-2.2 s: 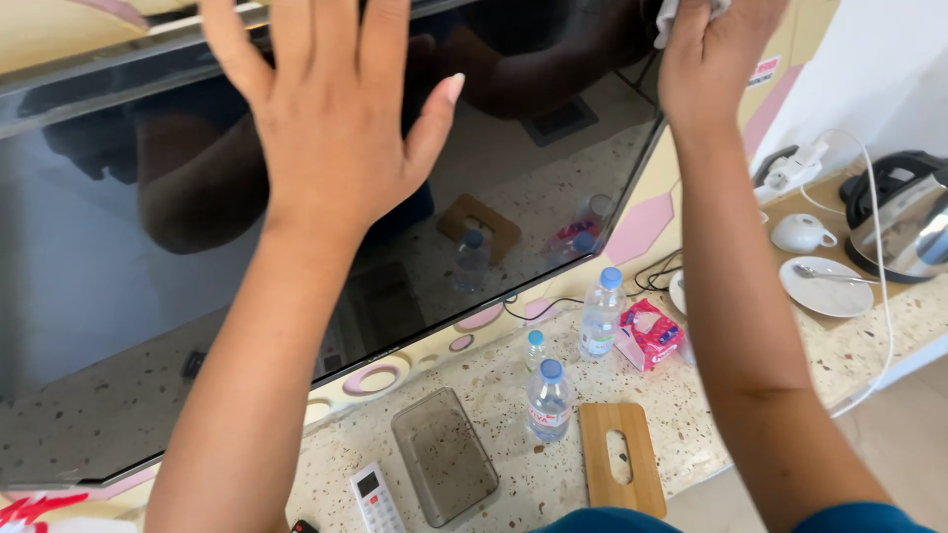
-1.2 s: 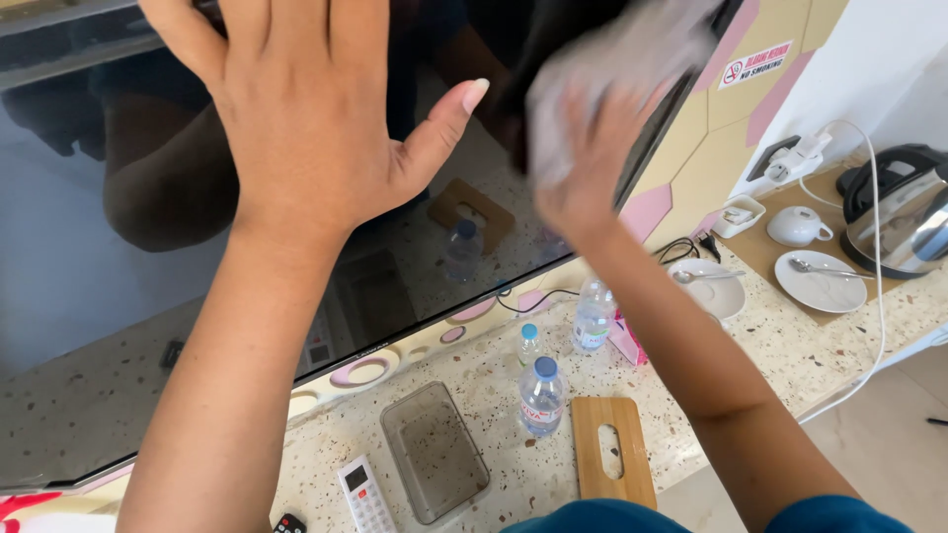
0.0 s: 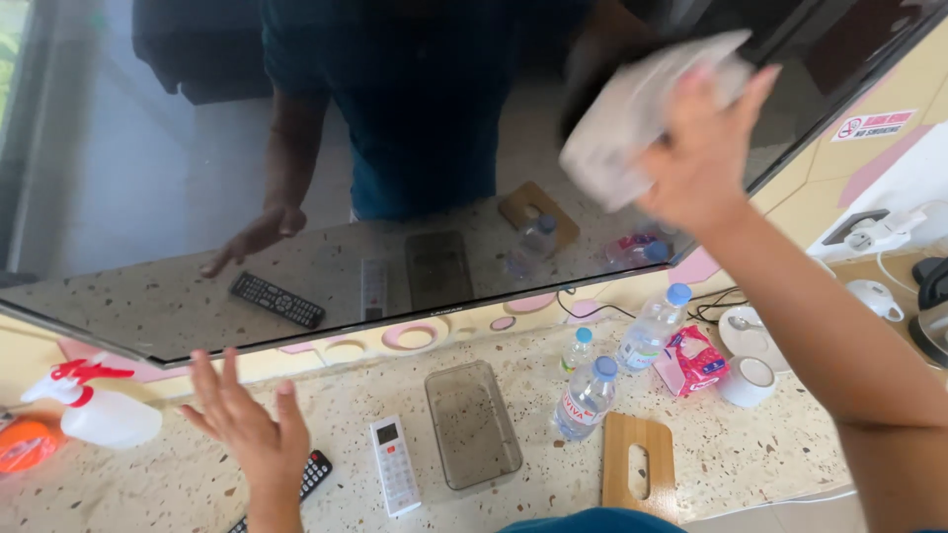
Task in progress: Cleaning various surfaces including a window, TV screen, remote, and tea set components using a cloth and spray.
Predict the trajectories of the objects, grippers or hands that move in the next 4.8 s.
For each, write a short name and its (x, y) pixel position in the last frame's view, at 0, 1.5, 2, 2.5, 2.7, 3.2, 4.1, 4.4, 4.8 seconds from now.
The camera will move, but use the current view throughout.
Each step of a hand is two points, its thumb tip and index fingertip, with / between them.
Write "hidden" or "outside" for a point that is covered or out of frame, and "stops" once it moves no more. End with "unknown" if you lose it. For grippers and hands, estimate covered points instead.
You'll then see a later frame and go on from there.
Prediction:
grey cleaning cloth: (644, 116) (270, 215) (589, 216) (628, 247) (607, 258) (560, 195) (250, 126) (265, 343) (2, 196)
left hand: (287, 378)/(237, 347) (140, 357)/(169, 323) (139, 356)/(168, 322) (128, 351)/(145, 323) (133, 349)/(136, 330) (138, 355)/(150, 330) (112, 372)/(156, 339) (89, 384)/(168, 337) (94, 384)/(172, 335)
right hand: (635, 171)/(649, 150) (300, 254)/(267, 239) (516, 260)/(566, 233) (577, 268)/(595, 249) (558, 268)/(576, 259) (503, 255)/(544, 196) (273, 180)/(218, 97) (281, 356)/(236, 357) (88, 205)/outside

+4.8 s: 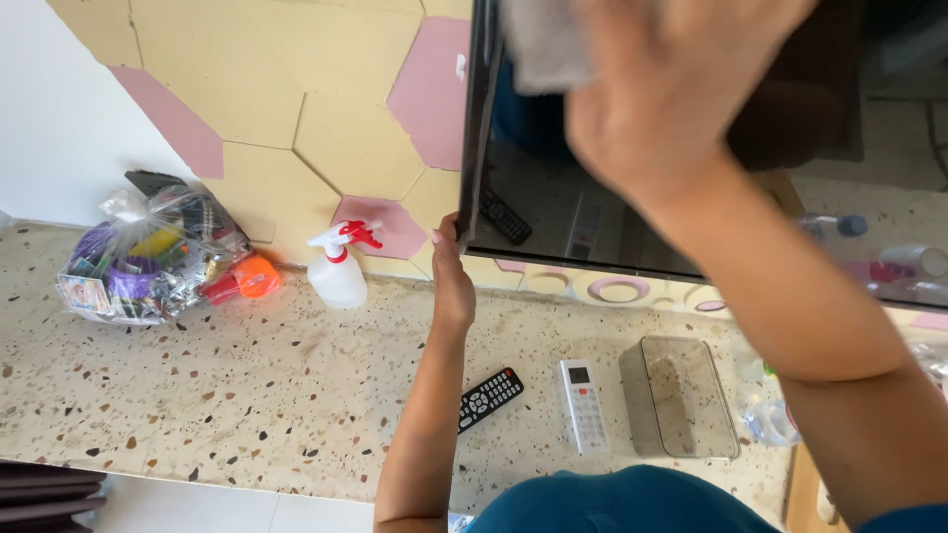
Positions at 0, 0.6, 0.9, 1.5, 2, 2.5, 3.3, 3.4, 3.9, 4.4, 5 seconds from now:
grey cleaning cloth: (551, 41) (658, 283) (935, 238) (692, 356) (646, 345) (635, 338) (612, 433) (622, 381) (548, 462) (636, 423) (673, 418)
white remote control: (584, 406) (584, 406) (584, 406) (535, 396) (579, 410) (634, 433) (584, 360) (625, 467) (490, 398) (441, 348) (431, 339)
left hand: (432, 230)/(470, 212) (404, 243)/(419, 215) (431, 283)/(403, 260) (561, 438)/(518, 388) (571, 428)/(576, 409) (598, 417)/(633, 425) (584, 416)/(574, 379) (575, 417)/(588, 393) (470, 415)/(497, 386) (457, 362)/(418, 349) (496, 365)/(458, 337)
right hand: (594, 71)/outside (654, 312)/(652, 302) (854, 256)/(911, 229) (737, 348)/(704, 332) (657, 385)/(644, 386) (637, 401)/(619, 378) (617, 480)/(603, 446) (619, 447)/(600, 416) (571, 499)/(544, 477) (659, 416)/(638, 421) (702, 412)/(686, 412)

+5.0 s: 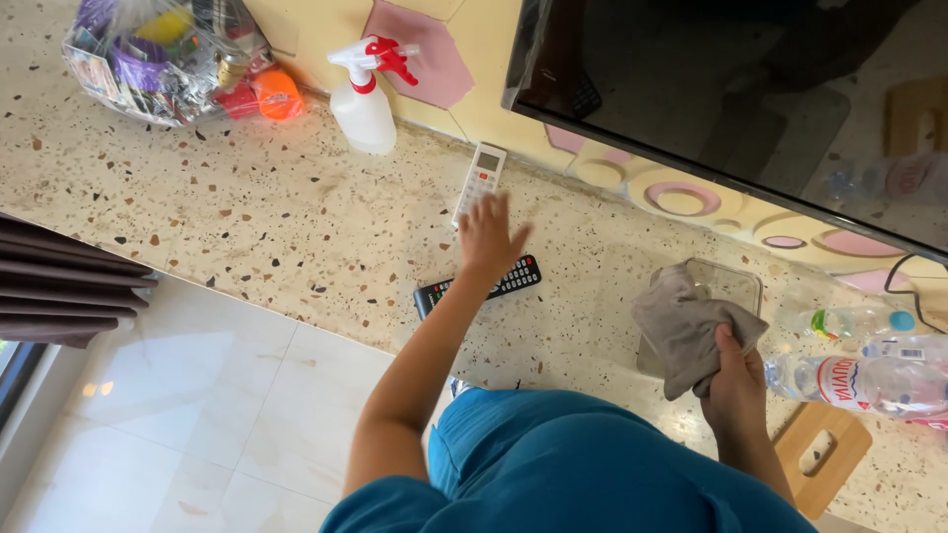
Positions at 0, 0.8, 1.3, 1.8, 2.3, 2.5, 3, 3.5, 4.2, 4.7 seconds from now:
grey cleaning cloth: (692, 329) (552, 285) (557, 233) (547, 342) (669, 351) (690, 354) (772, 346) (809, 355) (714, 327) (690, 386)
black remote control: (483, 286) (533, 306) (547, 332) (451, 233) (423, 186) (423, 186) (392, 165) stops
clear grey plastic box: (708, 311) (708, 311) (708, 311) (708, 311) (708, 311) (708, 311) (708, 311) (657, 294) (619, 352) (613, 394)
left hand: (528, 230)/(498, 191) (511, 273)/(542, 266) (528, 280)/(564, 272) (417, 212)/(452, 201) (449, 169)/(420, 166) (446, 166)/(420, 161) (532, 197)/(515, 164) (635, 358)/(634, 358) (655, 377)/(663, 357) (636, 408)/(657, 388)
right hand: (726, 332)/(710, 327) (550, 329)/(537, 294) (545, 295)/(537, 254) (563, 348)/(538, 340) (695, 350)/(674, 349) (723, 355)/(701, 363) (831, 353)/(812, 332) (849, 373)/(840, 344) (701, 386)/(693, 344) (681, 450)/(669, 405)

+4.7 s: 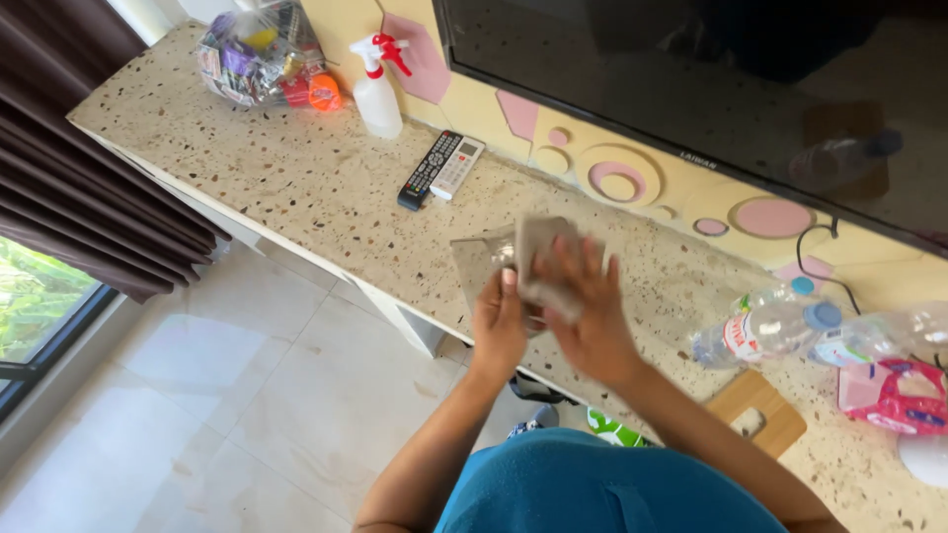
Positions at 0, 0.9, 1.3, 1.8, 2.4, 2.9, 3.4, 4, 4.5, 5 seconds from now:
grey cleaning cloth: (548, 259) (285, 391) (227, 433) (188, 422) (246, 374) (215, 388) (275, 340) (228, 417) (238, 342) (214, 333)
clear grey plastic box: (501, 277) (274, 371) (211, 462) (224, 476) (273, 462) (247, 464) (204, 427) (130, 392) (171, 375) (150, 357)
left hand: (506, 275)/(533, 272) (268, 419)/(296, 422) outside outside outside outside outside outside/(1, 528) (40, 474)/(97, 422) (22, 494)/(77, 503)
right hand: (543, 314)/(533, 274) (288, 452)/(273, 396) (200, 414)/(184, 383) (188, 423)/(174, 413) (248, 374)/(251, 380) (212, 382)/(208, 386) (268, 329)/(246, 328) (218, 362)/(174, 378) (232, 369)/(245, 333) (211, 392)/(216, 332)

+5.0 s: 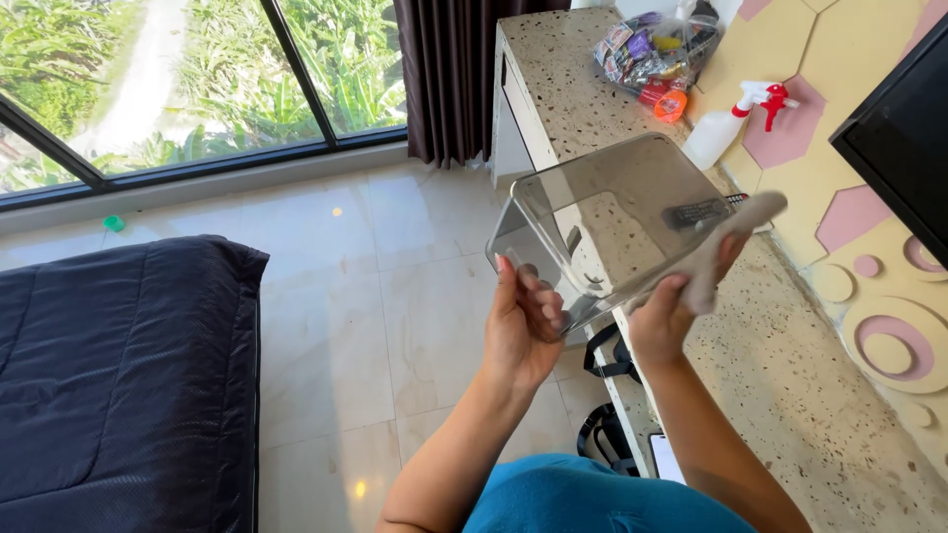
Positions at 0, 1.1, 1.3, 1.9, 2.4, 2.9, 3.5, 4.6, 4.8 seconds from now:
grey cleaning cloth: (726, 244) (583, 311) (589, 279) (587, 277) (597, 315) (644, 302) (632, 315) (639, 305) (633, 327)
clear grey plastic box: (610, 230) (542, 281) (534, 285) (532, 282) (558, 290) (578, 308) (566, 322) (565, 332) (559, 320)
left hand: (497, 261)/(528, 291) (529, 276)/(547, 305) (559, 295)/(574, 320) (566, 300)/(576, 320) (555, 296)/(575, 312) (591, 325)/(586, 359) (542, 319)/(551, 354) (534, 326)/(541, 365) (529, 310)/(542, 348)
right hand: (672, 283)/(725, 245) (557, 350)/(560, 299) (584, 299)/(580, 253) (581, 307)/(577, 261) (570, 359)/(571, 306) (656, 283)/(635, 271) (640, 317)/(620, 295) (633, 296)/(625, 275) (632, 333)/(624, 285)

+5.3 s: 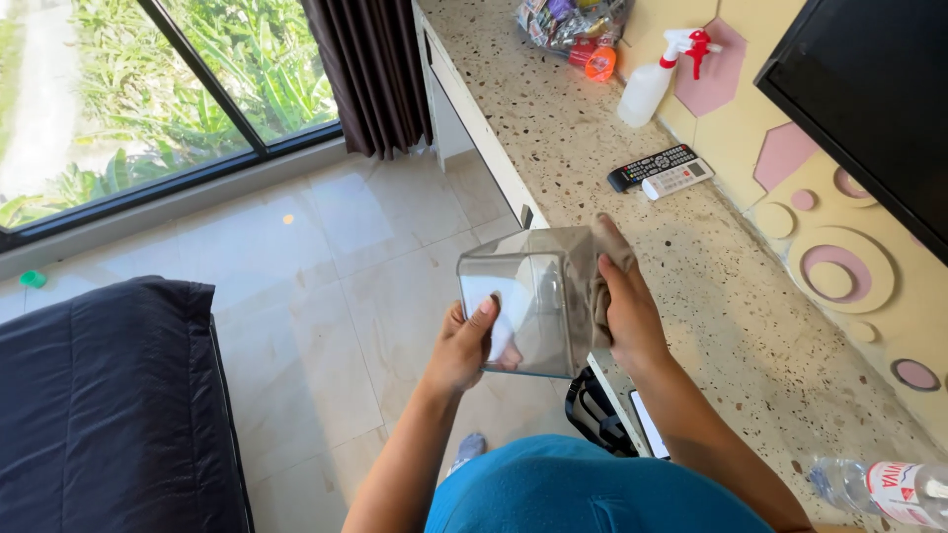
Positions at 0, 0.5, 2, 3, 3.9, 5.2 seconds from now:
grey cleaning cloth: (607, 269) (607, 274) (634, 292) (608, 275) (594, 249) (554, 263)
clear grey plastic box: (529, 302) (526, 295) (560, 294) (550, 263) (619, 240) (565, 253)
left hand: (488, 299)/(509, 324) (485, 299)/(501, 339) (456, 275)/(472, 270) (555, 298)/(490, 223) (613, 325)/(552, 217) (565, 296)/(540, 203)
right hand: (600, 263)/(595, 233) (600, 276)/(591, 253) (628, 278)/(626, 275) (631, 244)/(609, 257) (643, 234)/(585, 221) (539, 291)/(535, 275)

